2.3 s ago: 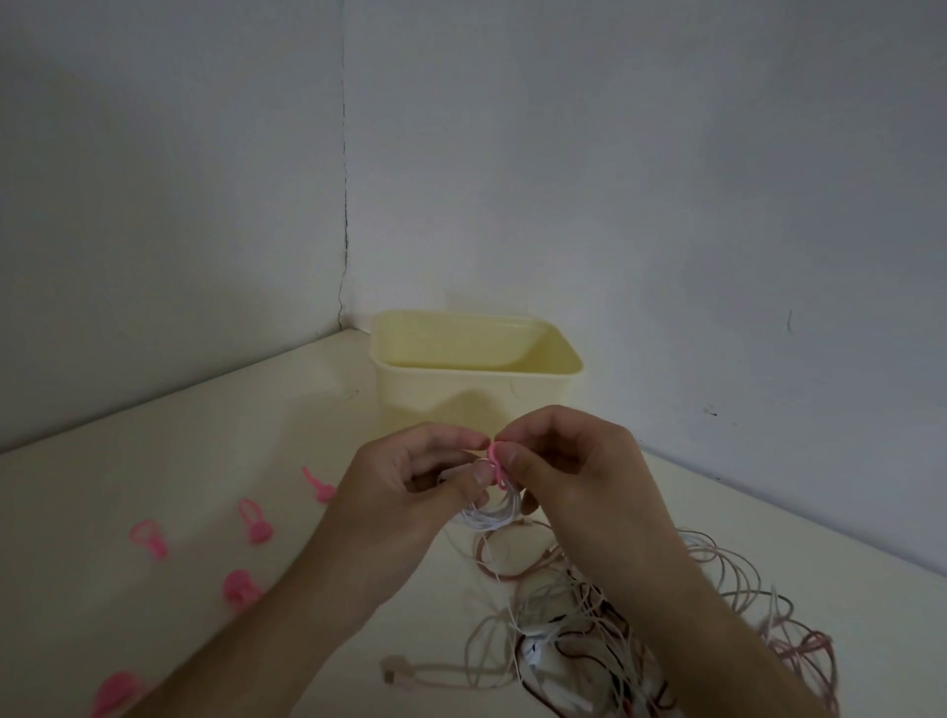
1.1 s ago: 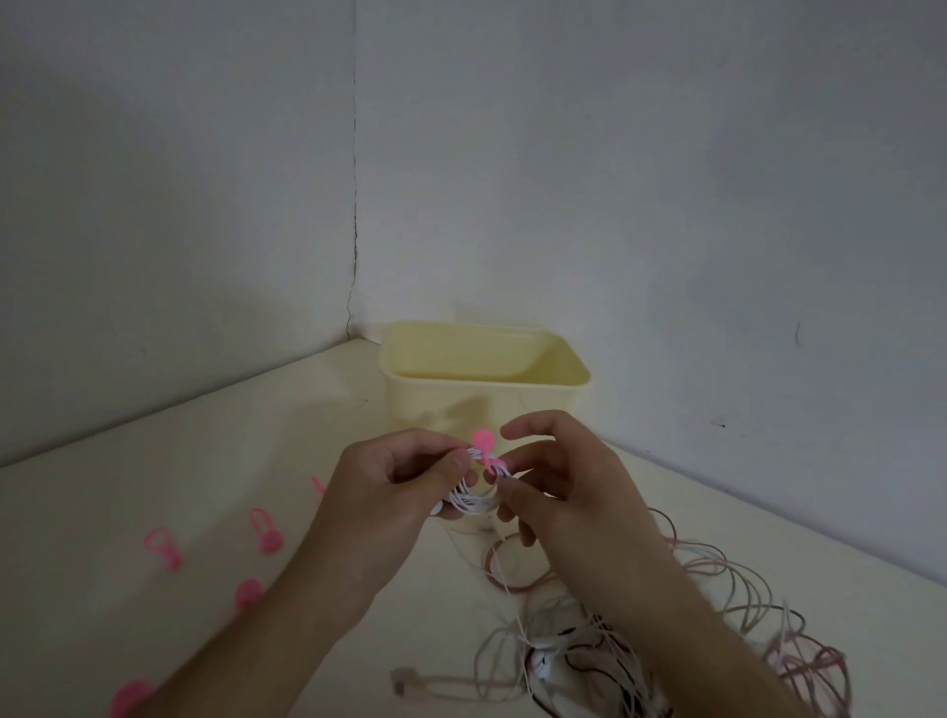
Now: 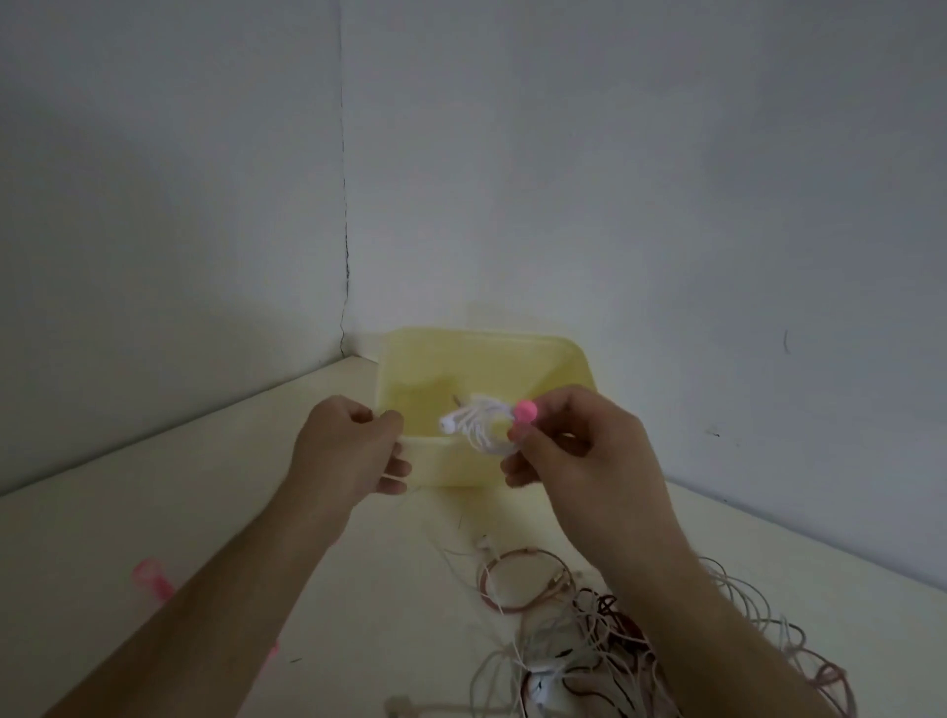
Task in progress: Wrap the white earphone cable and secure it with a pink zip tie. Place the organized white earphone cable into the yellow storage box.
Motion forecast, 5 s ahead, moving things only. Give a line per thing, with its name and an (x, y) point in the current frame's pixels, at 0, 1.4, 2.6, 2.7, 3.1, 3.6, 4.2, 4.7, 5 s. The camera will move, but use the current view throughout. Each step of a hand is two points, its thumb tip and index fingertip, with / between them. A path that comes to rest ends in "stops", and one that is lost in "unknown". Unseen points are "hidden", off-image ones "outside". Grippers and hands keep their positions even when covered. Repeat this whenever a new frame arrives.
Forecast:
white earphones with inline remote: hidden hidden hidden hidden (592, 533) (560, 426) (547, 479) (543, 537) (531, 497)
red and black earphone cable: (599, 651) (599, 651) (599, 651) (599, 651) (599, 651) (599, 651) (616, 624) (617, 617) (618, 602)
left hand: (387, 422)/(380, 425) (276, 431)/(297, 432) (528, 599)/(524, 602) (544, 609)/(540, 612) (573, 500)/(582, 525) (528, 391)/(547, 424) (462, 371)/(464, 404) (577, 569)/(564, 568) (515, 492)/(514, 540)
right hand: (522, 420)/(525, 432) (398, 534)/(357, 507) (587, 640)/(563, 613) (600, 650)/(575, 631) (591, 493)/(600, 508) (568, 480)/(566, 471) (643, 477)/(631, 515) (622, 460)/(611, 481) (642, 464)/(629, 492)

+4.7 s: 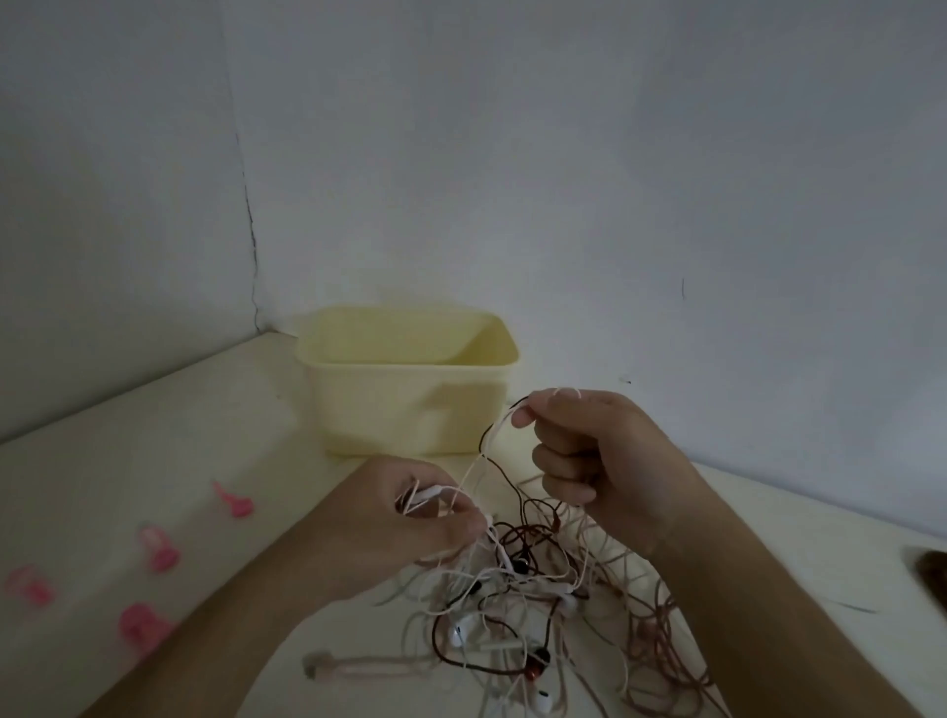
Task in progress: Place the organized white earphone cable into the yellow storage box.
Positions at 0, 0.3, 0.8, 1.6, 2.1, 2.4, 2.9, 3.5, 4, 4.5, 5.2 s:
white earphones with inline remote: (456, 491) (443, 455) (357, 433) (440, 350) (370, 452) (389, 463) (472, 431) (391, 467) (467, 415) (431, 418) (483, 346)
red and black earphone cable: (518, 555) (524, 543) (536, 567) stops
left hand: (490, 517)/(479, 519) (425, 450)/(426, 498) (342, 410)/(339, 435) (289, 386)/(269, 424) (370, 403)/(393, 438) (388, 413)/(438, 441) (390, 447)/(409, 479) (384, 435)/(411, 448) (383, 427)/(394, 433) (411, 438)/(433, 464) (346, 412)/(361, 444)
right hand: (529, 410)/(518, 430) (550, 412)/(538, 440) (654, 429)/(640, 433) (672, 307)/(648, 331) (549, 437)/(534, 371) (423, 429)/(419, 449) (665, 316)/(663, 329) (455, 481)/(444, 495) (540, 360)/(524, 389) (468, 421)/(458, 439) (625, 301)/(600, 269)

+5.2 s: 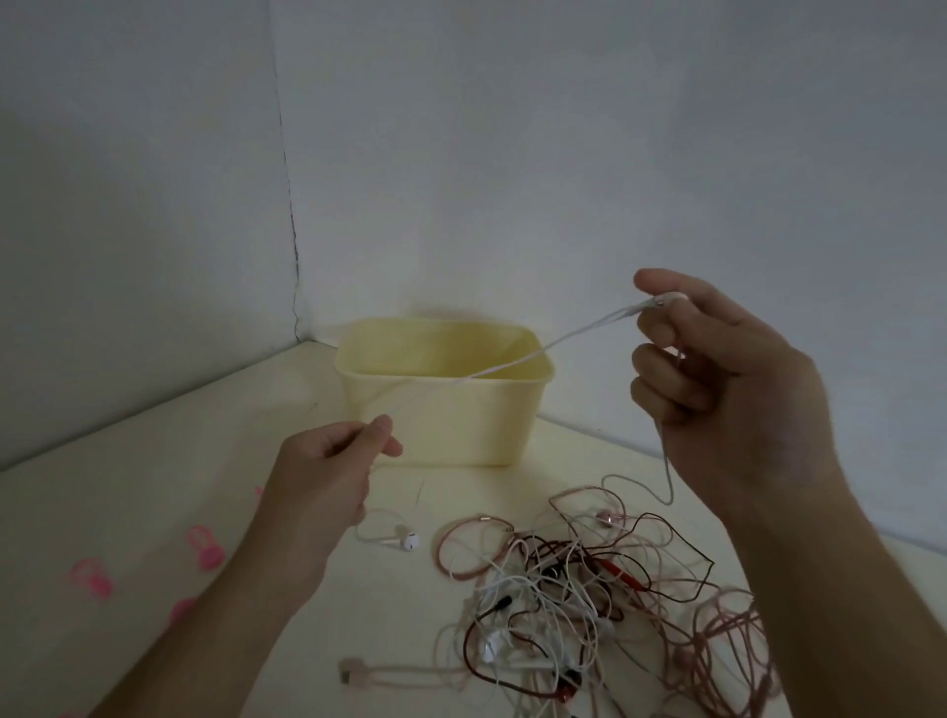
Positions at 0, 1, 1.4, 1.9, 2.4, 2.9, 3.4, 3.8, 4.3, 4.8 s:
white earphones with inline remote: (518, 361) (466, 447) (501, 412) (452, 461) (464, 403) (488, 401) (492, 443) (452, 464) (418, 472) (427, 472)
left hand: (382, 422)/(396, 454) (448, 453)/(463, 491) (435, 451)/(450, 482) (433, 438)/(456, 485) (422, 434)/(403, 473) (407, 431)/(429, 452) (414, 437)/(448, 450) (422, 433)/(447, 432) (416, 431)/(443, 425) (419, 439)/(444, 430)
right hand: (663, 320)/(637, 288) (515, 412)/(488, 412) (613, 366)/(590, 347) (518, 444)/(488, 407) (531, 393)/(515, 419) (609, 358)/(600, 379) (593, 388)/(590, 407) (543, 416)/(538, 450) (429, 476)/(444, 489) (428, 464)/(436, 487)

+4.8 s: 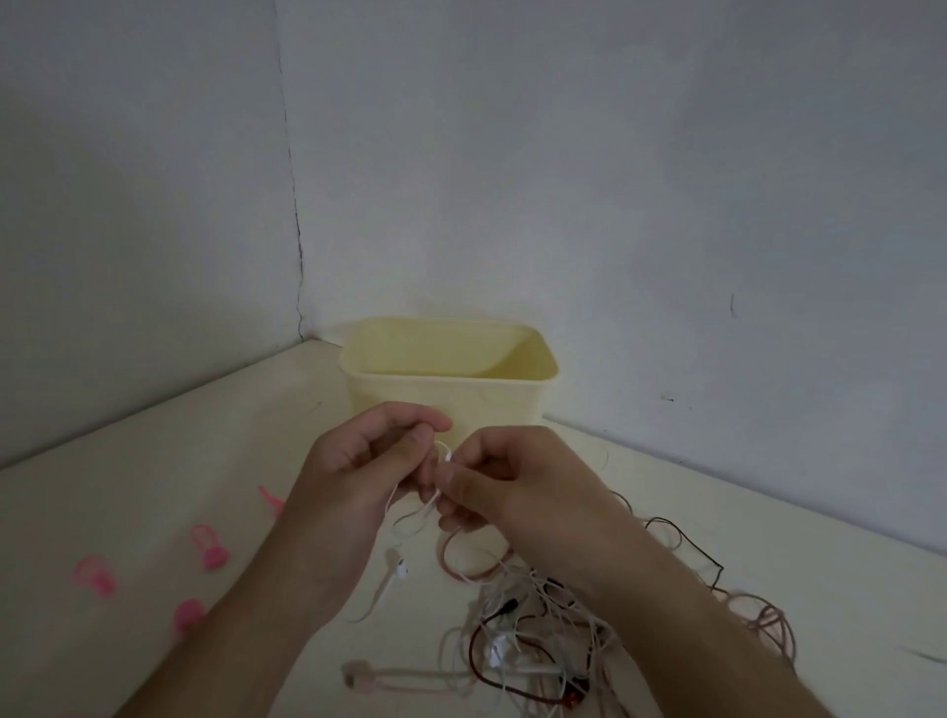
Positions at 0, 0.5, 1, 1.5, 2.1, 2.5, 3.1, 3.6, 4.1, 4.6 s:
white earphones with inline remote: (434, 474) (453, 457) (461, 440) (499, 407) (504, 339) (501, 341) (503, 347) (533, 350) (440, 442) (484, 398)
left hand: (426, 440)/(450, 431) (439, 446)/(456, 437) (468, 458)/(484, 472) (432, 437)/(412, 477) (402, 359)/(412, 381) (396, 361)/(405, 387) (374, 370)/(380, 396) (360, 366)/(364, 393) (397, 388)/(408, 416) (403, 398)/(393, 444)
right hand: (435, 466)/(443, 489) (450, 463)/(463, 471) (476, 435)/(478, 470) (552, 405)/(546, 403) (590, 319)/(595, 363) (603, 307)/(612, 378) (685, 301)/(675, 368) (788, 283)/(784, 368) (627, 446)/(603, 377) (560, 382)/(586, 420)

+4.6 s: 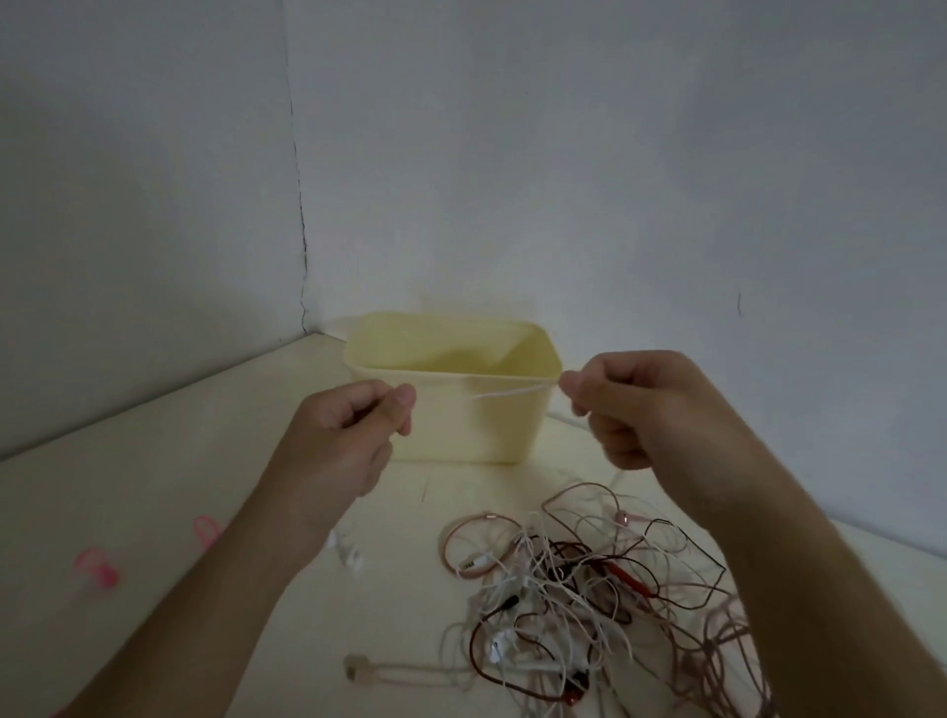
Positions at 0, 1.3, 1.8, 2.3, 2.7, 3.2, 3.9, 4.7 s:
white earphones with inline remote: (488, 394) (490, 412) (473, 432) (509, 452) (464, 480) (473, 463) (469, 484) (463, 485)
left hand: (407, 393)/(397, 439) (364, 412)/(375, 450) (446, 421)/(453, 461) (400, 433)/(419, 432) (482, 463)/(483, 498) (472, 451)/(487, 465) (453, 430)/(477, 465) (476, 481)/(493, 489)
right hand: (565, 380)/(591, 418) (574, 398)/(572, 405) (498, 432)/(498, 435) (583, 389)/(581, 411) (479, 466)/(466, 485) (495, 435)/(470, 437) (483, 440)/(477, 481) (484, 442)/(503, 477)

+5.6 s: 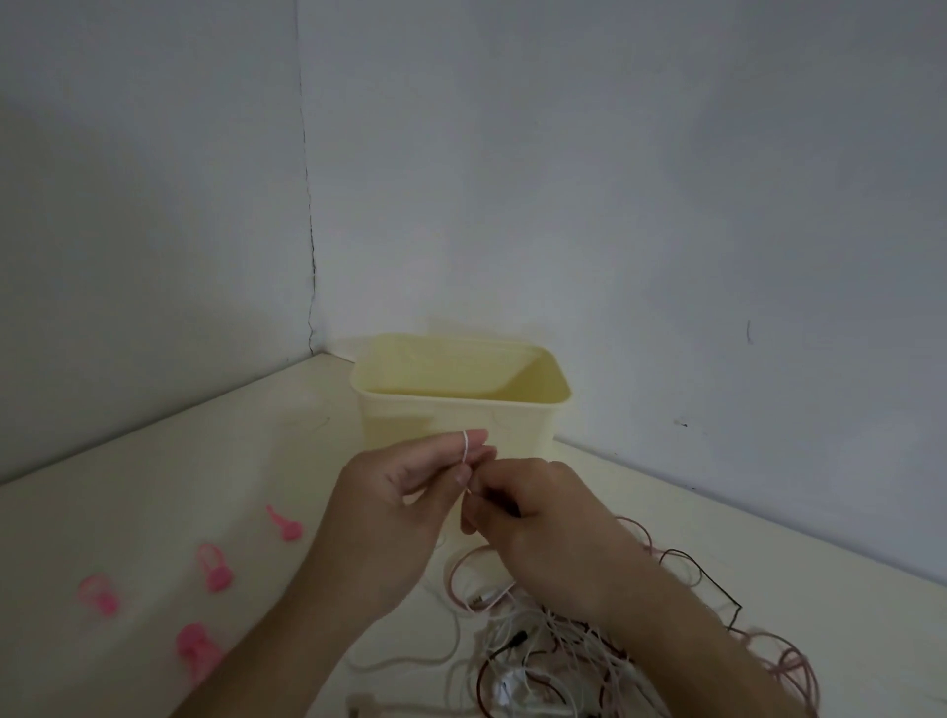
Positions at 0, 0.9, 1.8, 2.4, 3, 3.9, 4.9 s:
white earphones with inline remote: (465, 466) (431, 436) (457, 435) (480, 472) (482, 500) (467, 453) (472, 461)
left hand: (460, 471)/(480, 431) (429, 434)/(441, 401) (441, 447)/(473, 403) (470, 465)/(511, 463) (484, 472)/(511, 501) (437, 444)/(494, 431) (456, 452)/(494, 463)
right hand: (474, 494)/(477, 531) (464, 488)/(465, 534) (491, 481)/(486, 518) (510, 454)/(514, 486) (516, 440)/(522, 479) (500, 475)/(500, 516) (477, 485)/(492, 521)

